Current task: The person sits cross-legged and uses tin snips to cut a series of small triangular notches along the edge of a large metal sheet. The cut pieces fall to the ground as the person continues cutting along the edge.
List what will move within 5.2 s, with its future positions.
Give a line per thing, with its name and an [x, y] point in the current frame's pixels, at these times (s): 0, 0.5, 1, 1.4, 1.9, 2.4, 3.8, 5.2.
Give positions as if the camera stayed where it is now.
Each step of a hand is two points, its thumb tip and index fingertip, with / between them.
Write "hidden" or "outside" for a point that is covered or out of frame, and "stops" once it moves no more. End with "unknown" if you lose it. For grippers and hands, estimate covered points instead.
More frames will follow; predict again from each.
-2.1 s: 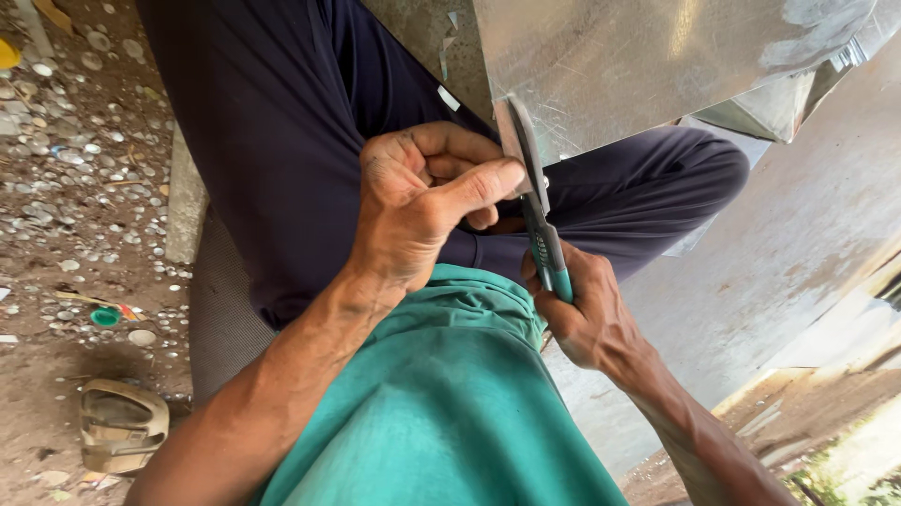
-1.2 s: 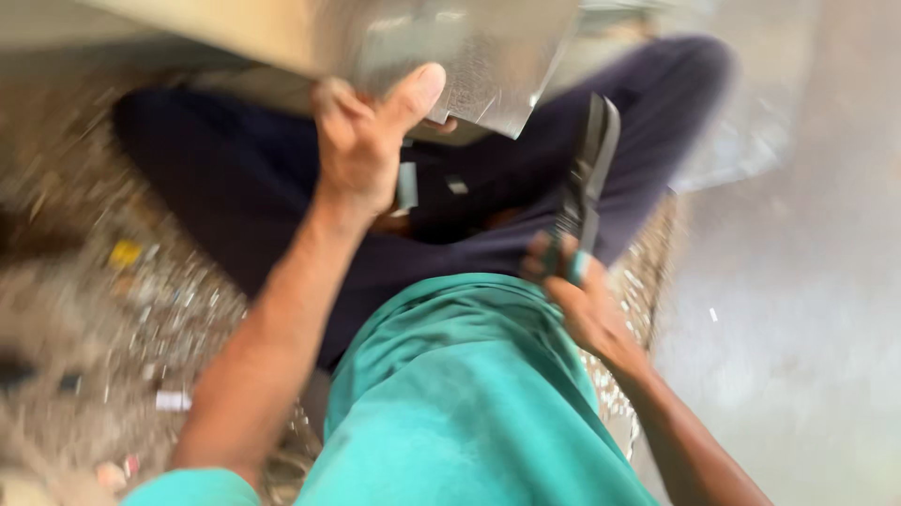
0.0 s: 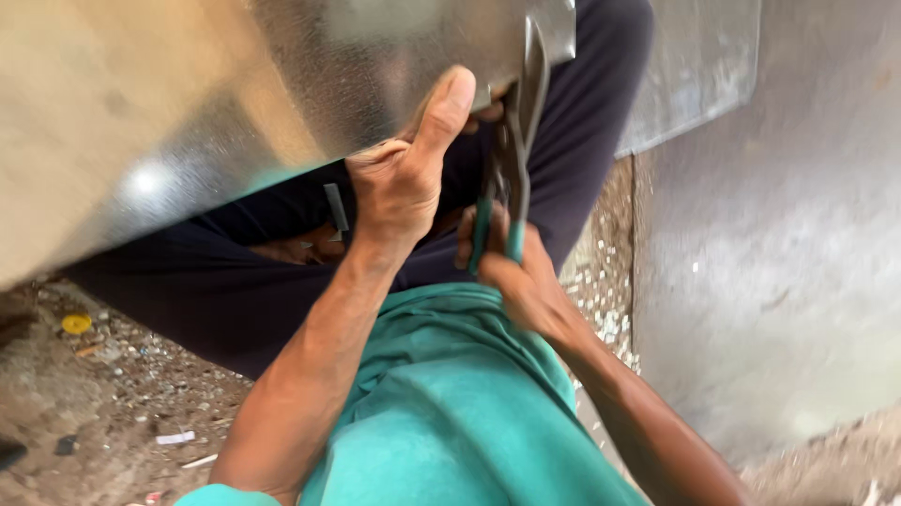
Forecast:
tin snips with teal handles: [512, 152] [472, 175] [481, 174] [522, 231] [430, 188] [388, 169] [460, 162] [397, 172]
galvanized metal sheet: [239, 98] [226, 100] [216, 106] [242, 120] [193, 117] [167, 113] outside outside
left hand: [454, 92]/[451, 74] [408, 120]/[394, 110] [407, 123]/[399, 103] [298, 189]/[259, 151] [232, 211]/[192, 177] [202, 216]/[158, 196] outside outside
right hand: [489, 272]/[467, 236] [478, 281]/[447, 219] [477, 256]/[475, 257] [550, 312]/[516, 276] [501, 263]/[455, 228] [460, 213]/[448, 208] [454, 250]/[438, 241] [434, 246]/[424, 250]

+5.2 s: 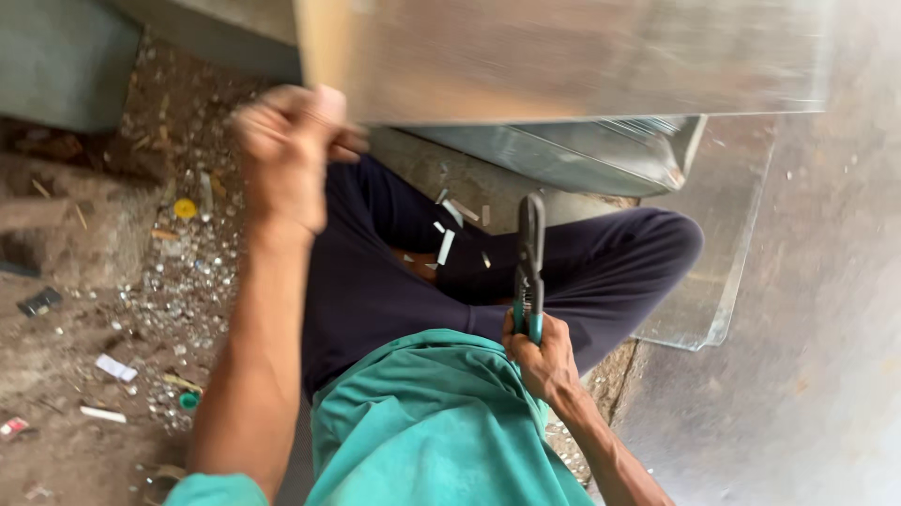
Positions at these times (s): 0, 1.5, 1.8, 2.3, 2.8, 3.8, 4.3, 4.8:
tin snips with teal handles: [529, 274] [468, 234] [521, 257] [524, 255] [518, 257] [559, 273] [508, 204] [519, 199]
galvanized metal sheet: [563, 56] [476, 72] [433, 92] [473, 109] [454, 115] [461, 101] [464, 89] [468, 87]
left hand: [334, 79]/[343, 106] [361, 49]/[379, 111] [504, 155]/[508, 157] [537, 171]/[538, 163] [525, 176]/[529, 176] [505, 151]/[483, 139] [414, 151]/[395, 119] [413, 151]/[392, 113]
right hand: [523, 339]/[509, 338] [490, 293]/[476, 284] [499, 332]/[481, 278] [499, 322]/[491, 263] [486, 302]/[480, 283] [551, 330]/[540, 323] [550, 269]/[507, 240] [563, 240]/[551, 242]

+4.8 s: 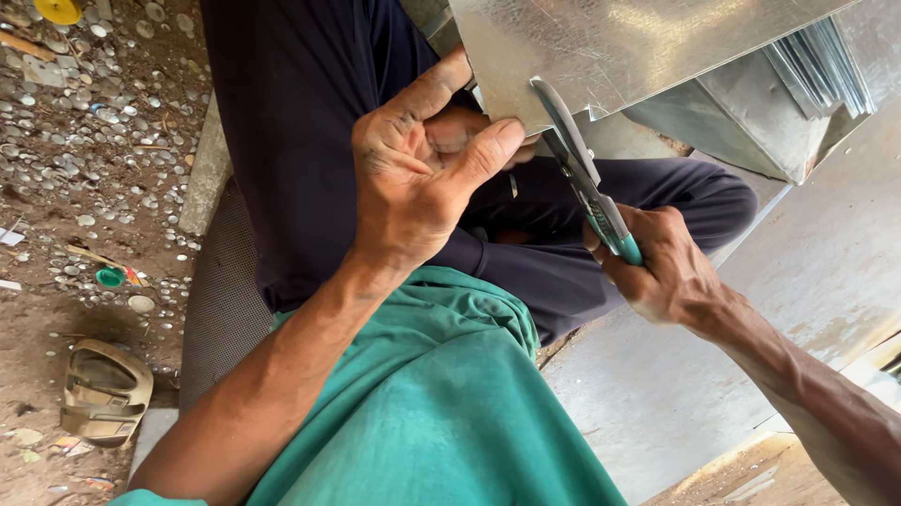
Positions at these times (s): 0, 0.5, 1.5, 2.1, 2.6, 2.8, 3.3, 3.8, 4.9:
tin snips with teal handles: [586, 180] [562, 197] [555, 279] [593, 280] [581, 259] [576, 256] [566, 262] [562, 281] [529, 270]
galvanized metal sheet: [626, 49] [622, 72] [605, 75] [649, 54] [613, 99] [602, 104] [581, 110] [638, 144] [782, 125]
left hand: [506, 129]/[487, 47] [559, 139]/[553, 80] [551, 159]/[564, 121] [641, 126]/[673, 90] [645, 214]/[647, 204] [647, 212]/[648, 199] [629, 211]/[629, 195] [556, 141]/[557, 110] outside/[607, 86]
right hand: [622, 253]/[604, 246] [543, 313]/[526, 240] [530, 348]/[517, 338] [548, 344]/[542, 299] [534, 331]/[536, 280] [528, 324]/[524, 285] [521, 328]/[521, 289] [530, 354]/[520, 318] [523, 327]/[522, 331]

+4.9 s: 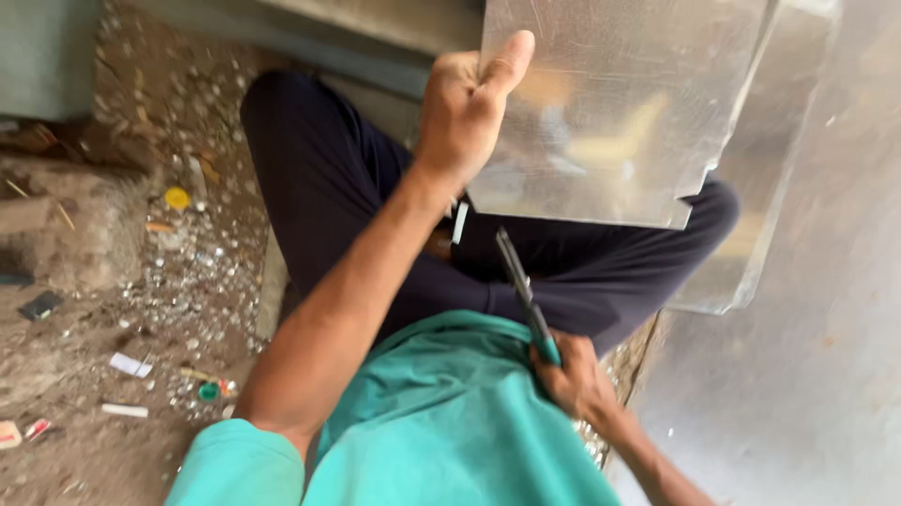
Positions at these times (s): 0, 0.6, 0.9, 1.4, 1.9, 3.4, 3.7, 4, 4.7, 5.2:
tin snips with teal handles: [528, 299] [551, 290] [518, 263] [511, 217] [546, 244] [533, 242] [548, 268] [566, 278] [577, 258] [548, 279]
galvanized metal sheet: [612, 105] [593, 30] [567, 60] [538, 57] [587, 64] [581, 120] [584, 137] [502, 93] [511, 113] [516, 114]
left hand: [533, 26]/[484, 119] [265, 60]/[283, 56] [341, 128]/[341, 116] [390, 167]/[345, 163] [393, 6]/[388, 65] [467, 114]/[472, 122] [489, 73]/[482, 118] [593, 172]/[594, 175] [611, 176]/[612, 167] [450, 134]/[441, 121]
right hand: [537, 355]/[537, 359] [565, 350]/[551, 350] [557, 338]/[530, 297] [572, 268]/[542, 250] [599, 288]/[596, 292] [564, 299]/[551, 299] [576, 321]/[566, 316] [540, 350]/[527, 316] [544, 314]/[537, 317] [569, 359]/[529, 308]

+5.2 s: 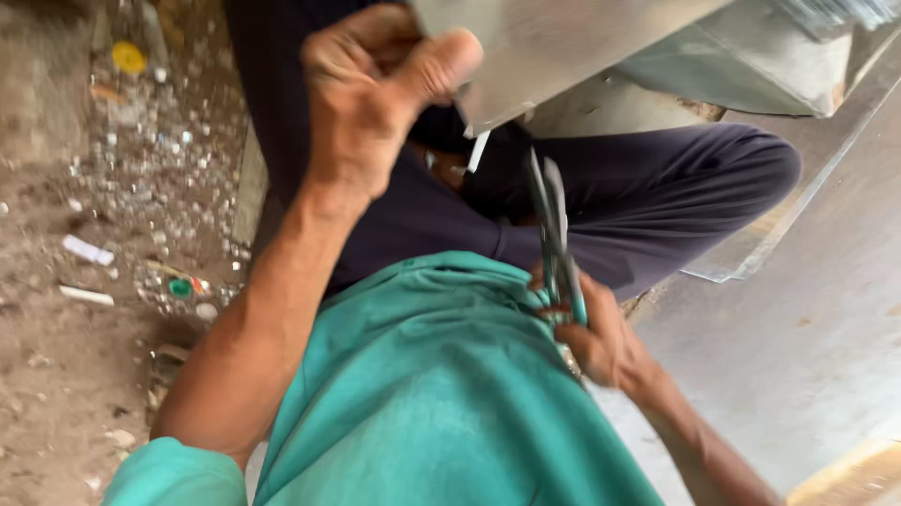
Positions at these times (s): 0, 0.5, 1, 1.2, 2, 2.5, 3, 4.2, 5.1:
tin snips with teal handles: [555, 246] [503, 175] [513, 175] [529, 180] [589, 219] [586, 241] [571, 244] [563, 223] [564, 227]
galvanized metal sheet: [556, 42] [551, 13] [545, 8] [556, 8] [594, 12] outside outside [826, 216] [769, 166]
left hand: [463, 63]/[453, 41] [452, 109]/[412, 19] [441, 110]/[419, 23] [446, 130]/[429, 46] [702, 153]/[702, 137] [652, 157]/[650, 148] [607, 197]/[593, 165] outside outside
right hand: [565, 336]/[528, 275] [528, 279]/[483, 205] [539, 251]/[521, 241] [557, 259]/[545, 243] [527, 292]/[536, 231] [566, 291]/[577, 274] [513, 308]/[503, 298] [510, 279]/[506, 264] [521, 278]/[515, 266]

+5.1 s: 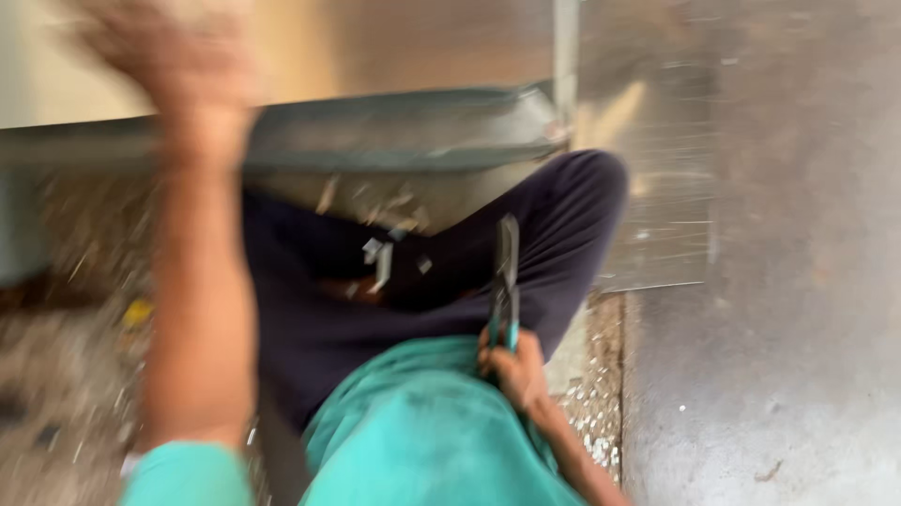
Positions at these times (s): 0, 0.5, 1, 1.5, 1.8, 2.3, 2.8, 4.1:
tin snips with teal handles: [504, 288] [451, 280] [395, 268] [401, 262] [419, 270] [452, 268] [449, 273] [479, 274]
galvanized metal sheet: [310, 51] [350, 124] [297, 152] [324, 153] [321, 174] [299, 190] [293, 192] [226, 197]
left hand: [304, 51]/outside [211, 227]/[223, 236] [236, 227]/[241, 216] [240, 195]/[258, 224] [250, 194]/[277, 227] [394, 194]/[397, 184] [389, 190]/[392, 179] [261, 216]/[239, 202]
right hand: [492, 346]/[483, 339] [467, 351]/[459, 348] [418, 339]/[400, 317] [424, 320]/[420, 323] [453, 316]/[446, 313] [445, 346]/[429, 299] [444, 335]/[432, 302] [490, 337]/[467, 315]

